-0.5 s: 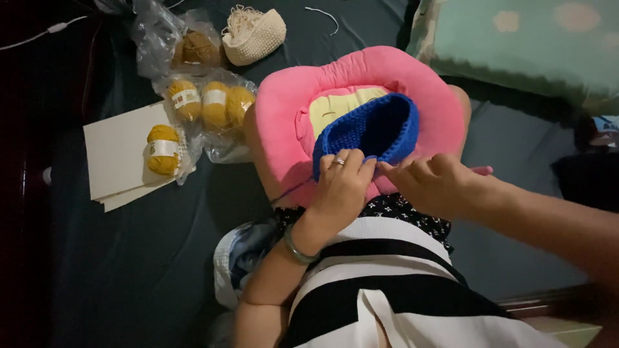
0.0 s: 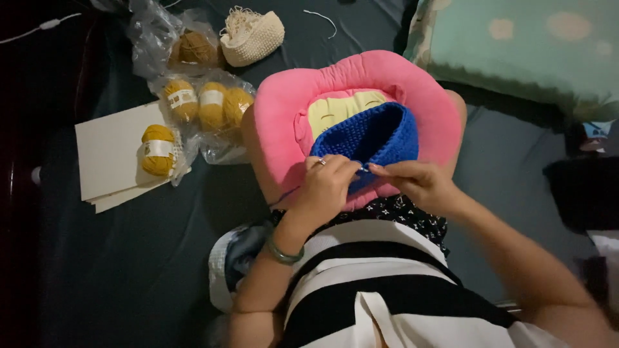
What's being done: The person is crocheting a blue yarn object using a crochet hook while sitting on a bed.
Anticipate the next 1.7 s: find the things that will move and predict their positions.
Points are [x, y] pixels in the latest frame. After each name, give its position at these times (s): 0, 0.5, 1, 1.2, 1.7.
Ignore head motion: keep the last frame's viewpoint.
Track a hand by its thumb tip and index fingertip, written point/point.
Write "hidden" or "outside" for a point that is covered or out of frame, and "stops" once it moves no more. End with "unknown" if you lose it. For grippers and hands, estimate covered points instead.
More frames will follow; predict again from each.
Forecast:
blue crocheted piece: [367, 143] [367, 148] [367, 148] [366, 149] [371, 168]
crochet hook with pink handle: [401, 176] [401, 179] [388, 182] [372, 179] [400, 166]
left hand: [355, 176]/[361, 169] [348, 177]/[357, 177] [347, 178]/[352, 156] [358, 181]/[354, 168] [365, 175]/[353, 160]
right hand: [383, 175]/[370, 165] [389, 181]/[366, 166] [370, 182]/[359, 168] [367, 180]/[361, 162] [388, 167]/[383, 163]

